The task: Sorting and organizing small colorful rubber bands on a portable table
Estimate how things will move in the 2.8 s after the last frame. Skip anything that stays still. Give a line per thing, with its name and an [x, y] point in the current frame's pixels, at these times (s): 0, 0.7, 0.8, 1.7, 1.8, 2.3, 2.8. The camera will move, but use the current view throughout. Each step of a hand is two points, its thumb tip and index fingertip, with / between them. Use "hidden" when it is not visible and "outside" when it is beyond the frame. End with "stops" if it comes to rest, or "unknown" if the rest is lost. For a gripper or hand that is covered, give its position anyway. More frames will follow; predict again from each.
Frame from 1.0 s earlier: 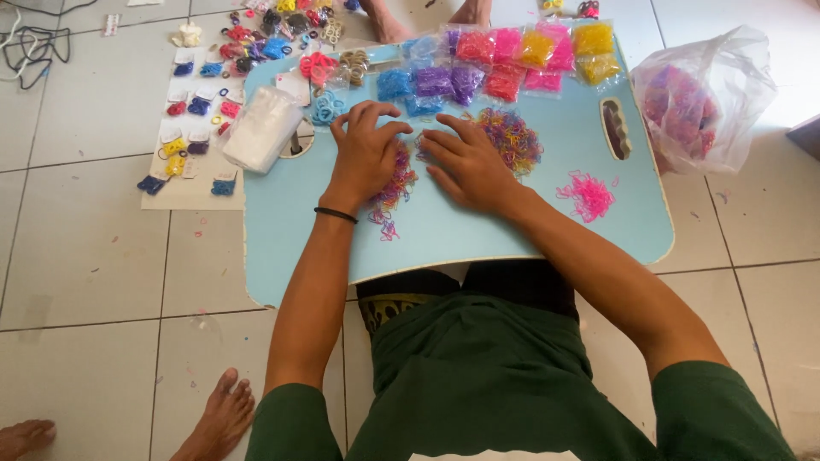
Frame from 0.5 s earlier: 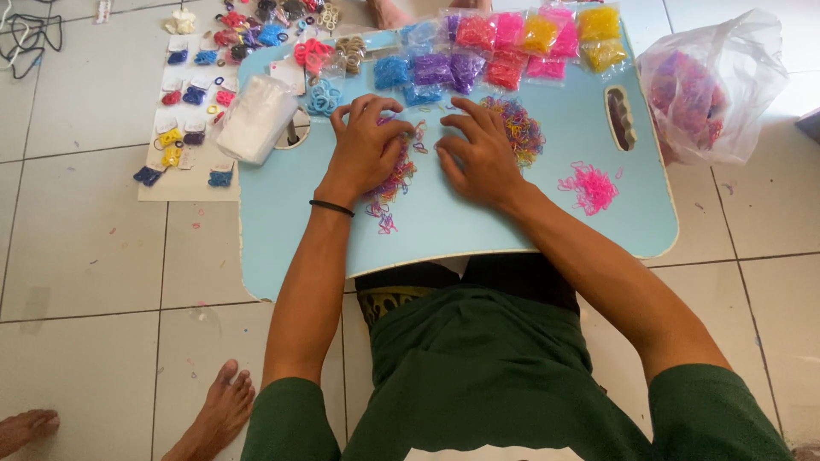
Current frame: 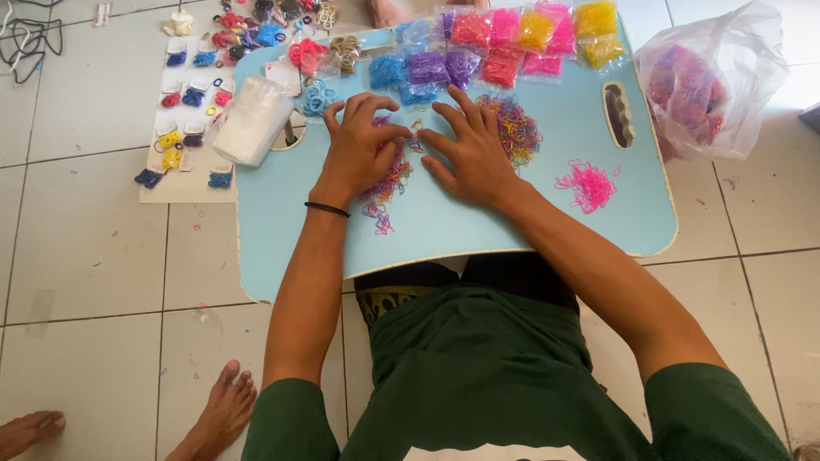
small pink rubber band: [415, 146] [415, 146] [419, 146] [441, 175] [466, 186] hidden hidden
left hand: [391, 134]/[408, 139] [394, 137]/[410, 142] [395, 139]/[409, 148] [395, 137]/[405, 144] [397, 137]/[407, 139] [415, 164]/[423, 137] [393, 121]/[397, 103]
right hand: [423, 155]/[422, 138] [429, 152]/[430, 140] [426, 155]/[424, 143] [447, 194]/[445, 179] [473, 203]/[470, 191] [497, 215]/[496, 200] [417, 212]/[410, 172]

